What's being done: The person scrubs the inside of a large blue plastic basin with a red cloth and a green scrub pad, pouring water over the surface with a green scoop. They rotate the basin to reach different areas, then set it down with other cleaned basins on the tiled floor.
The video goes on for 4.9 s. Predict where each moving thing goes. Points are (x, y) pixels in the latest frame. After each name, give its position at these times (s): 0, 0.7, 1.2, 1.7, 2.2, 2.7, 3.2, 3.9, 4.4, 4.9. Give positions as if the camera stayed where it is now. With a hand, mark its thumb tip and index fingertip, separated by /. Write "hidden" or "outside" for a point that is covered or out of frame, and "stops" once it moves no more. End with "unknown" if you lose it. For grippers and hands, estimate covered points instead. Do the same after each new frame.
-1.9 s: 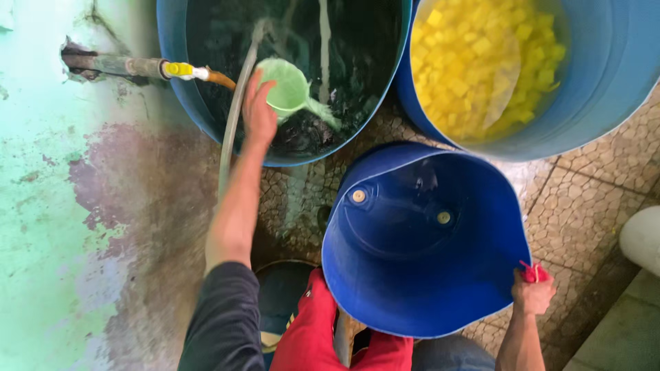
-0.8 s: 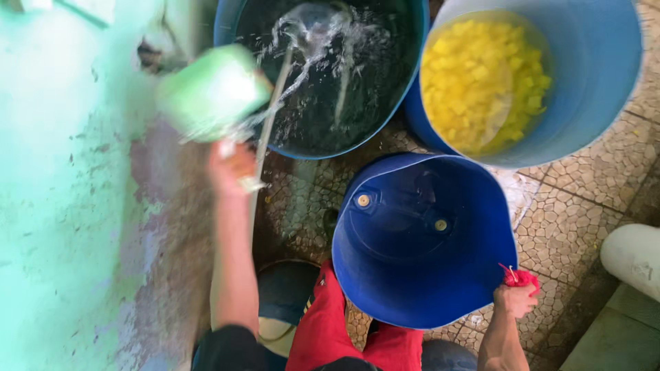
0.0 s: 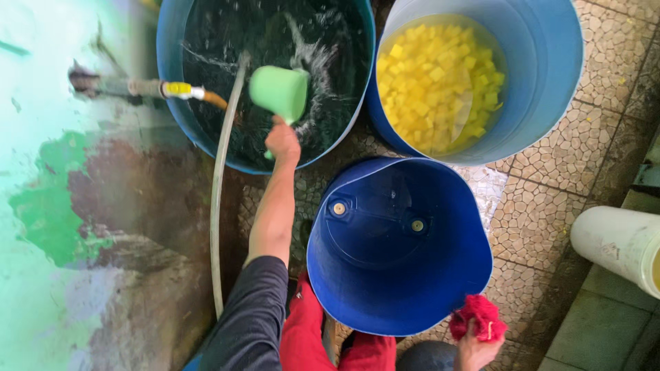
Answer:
green plastic scoop: (278, 93) (196, 99) (274, 91) (254, 119) (233, 149) (262, 91) (298, 127) (268, 86) (303, 141) (292, 91)
red cloth: (477, 318) (446, 276) (428, 291) (425, 304) (442, 297) (432, 313) (419, 312) (428, 317) (414, 311) (420, 305)
left hand: (290, 118)/(278, 111) (200, 131)/(197, 148) (272, 98)/(267, 103) unknown
right hand: (472, 310)/(497, 312) (450, 279)/(464, 274) (433, 297)/(443, 293) (429, 308)/(441, 302) (446, 304)/(459, 299) (437, 317)/(447, 313) (422, 318)/(432, 316) (430, 322)/(440, 320) (416, 317)/(427, 315) (422, 310)/(430, 306)

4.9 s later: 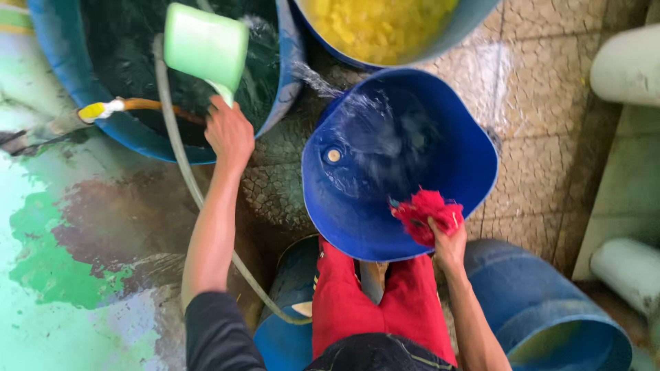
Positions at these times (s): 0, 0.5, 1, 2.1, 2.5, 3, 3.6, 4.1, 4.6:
green plastic scoop: (206, 47) (224, 89) (298, 141) (203, 90) (203, 90) (203, 90) (203, 90) (203, 90) hidden
large dark blue plastic basin: (398, 165) (398, 165) (398, 165) (393, 177) (393, 178) (401, 181) (382, 140) (395, 170) (401, 180)
red cloth: (428, 215) (425, 217) (409, 205) (409, 206) (426, 145) (415, 137) (411, 128) (389, 120) (423, 146)
left hand: (236, 105)/(218, 100) (228, 122)/(225, 133) (288, 186)/(270, 185) (311, 159)/(296, 146) (298, 160)/(296, 149) (294, 164)/(293, 153) (296, 153)/(294, 142) (294, 160)/(294, 150) (294, 171)/(290, 161)
right hand: (430, 219)/(439, 212) (428, 220)/(436, 213) (412, 209)/(421, 201) (409, 208)/(424, 198) (407, 148)/(434, 130) (408, 141)/(422, 129) (392, 115)/(405, 103) (379, 120)/(381, 107) (409, 151)/(421, 137)

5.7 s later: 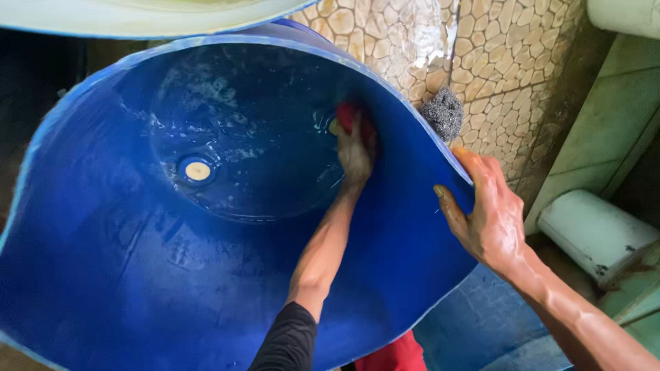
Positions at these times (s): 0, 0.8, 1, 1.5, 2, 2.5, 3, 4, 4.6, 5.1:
large dark blue plastic basin: (237, 201) (243, 198) (242, 195) (241, 198) (234, 209) (242, 206) (235, 207) (253, 211) stops
red cloth: (355, 122) (353, 120) (334, 90) (345, 98) (348, 136) (343, 103) (296, 147) (301, 158) (342, 171) (339, 167)
left hand: (370, 133)/(354, 110) (369, 129)/(370, 115) (353, 102)/(338, 69) (354, 92)/(343, 62) (360, 140)/(372, 119) (350, 100)/(347, 74) (306, 145)/(309, 119) (313, 156)/(304, 138) (355, 169)/(351, 143) (371, 157)/(363, 123)
right hand: (440, 190)/(458, 153) (441, 185)/(467, 150) (442, 184)/(466, 149) (443, 185)/(464, 149) (435, 195)/(457, 159) (439, 197)/(462, 165) (436, 194)/(458, 160) (449, 194)/(472, 162) stops

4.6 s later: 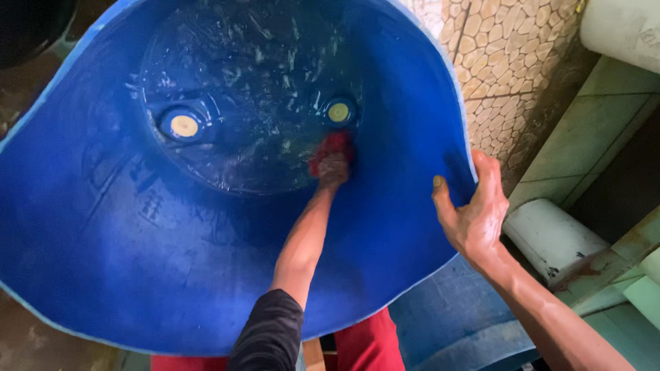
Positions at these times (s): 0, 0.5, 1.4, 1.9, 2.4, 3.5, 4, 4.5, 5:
large dark blue plastic basin: (242, 170) (244, 173) (300, 156) (302, 149) (304, 155) (302, 159) (288, 159) (290, 157) (310, 152)
red cloth: (332, 154) (332, 147) (189, 128) (190, 122) (191, 119) (206, 116) (304, 43) (182, 114) (199, 132)
left hand: (345, 153)/(345, 127) (364, 142)/(361, 107) (195, 146)/(175, 117) (196, 130)/(155, 110) (197, 123)/(158, 101) (210, 106)/(187, 82) (311, 37)/(306, 14) (184, 124)/(165, 100) (197, 128)/(161, 102)
right hand: (440, 177)/(467, 151) (440, 177)/(466, 150) (444, 161)/(466, 141) (449, 169)/(467, 155) (445, 173)/(461, 160) (447, 172)/(465, 156) (442, 175)/(470, 165) (442, 170)/(465, 158) (449, 169)/(468, 156)

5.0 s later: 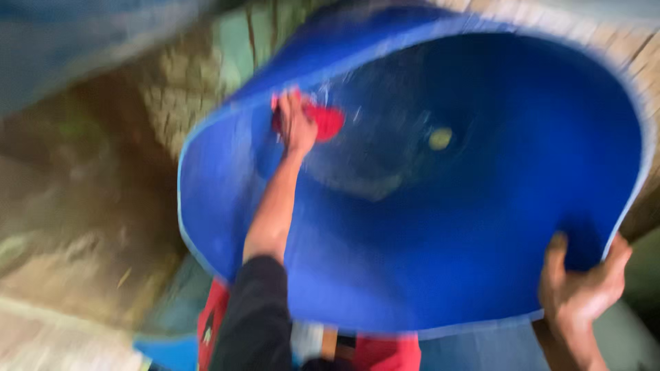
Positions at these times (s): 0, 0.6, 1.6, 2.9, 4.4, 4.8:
large dark blue plastic basin: (415, 173) (412, 170) (408, 171) (411, 175) (407, 176) (386, 177)
red cloth: (309, 118) (309, 121) (310, 133) (335, 149) (311, 114) (350, 119)
left hand: (309, 115)/(290, 84) (302, 109)/(279, 80) (317, 137)/(299, 124) (340, 144)/(330, 128) (328, 119)/(330, 108) (374, 121)/(382, 103)

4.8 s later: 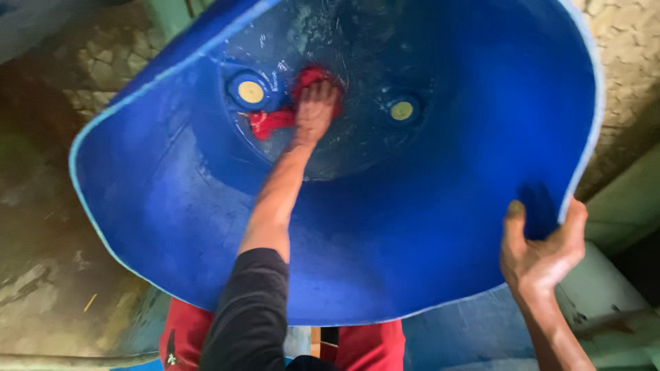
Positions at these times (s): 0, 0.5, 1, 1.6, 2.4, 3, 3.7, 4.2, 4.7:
large dark blue plastic basin: (340, 157) (324, 165) (309, 165) (309, 162) (337, 167) (356, 172) (362, 169) (345, 177) (345, 178)
red cloth: (305, 99) (388, 62) (347, 122) (383, 116) (341, 123) (268, 106) (311, 170) (359, 178) (254, 140)
left hand: (331, 98)/(337, 78) (411, 70)/(417, 40) (363, 144)/(368, 124) (409, 114)/(413, 99) (329, 124)/(313, 104) (259, 106)/(243, 90) (296, 144)/(294, 130) (356, 181)/(351, 179) (272, 158)/(263, 128)
right hand: (517, 204)/(541, 193) (522, 202)/(554, 191) (523, 206)/(551, 196) (522, 209)/(553, 199) (525, 206)/(548, 196) (535, 214)/(550, 208) (536, 214)/(548, 203) (536, 216)/(548, 201) (533, 211)/(549, 202)

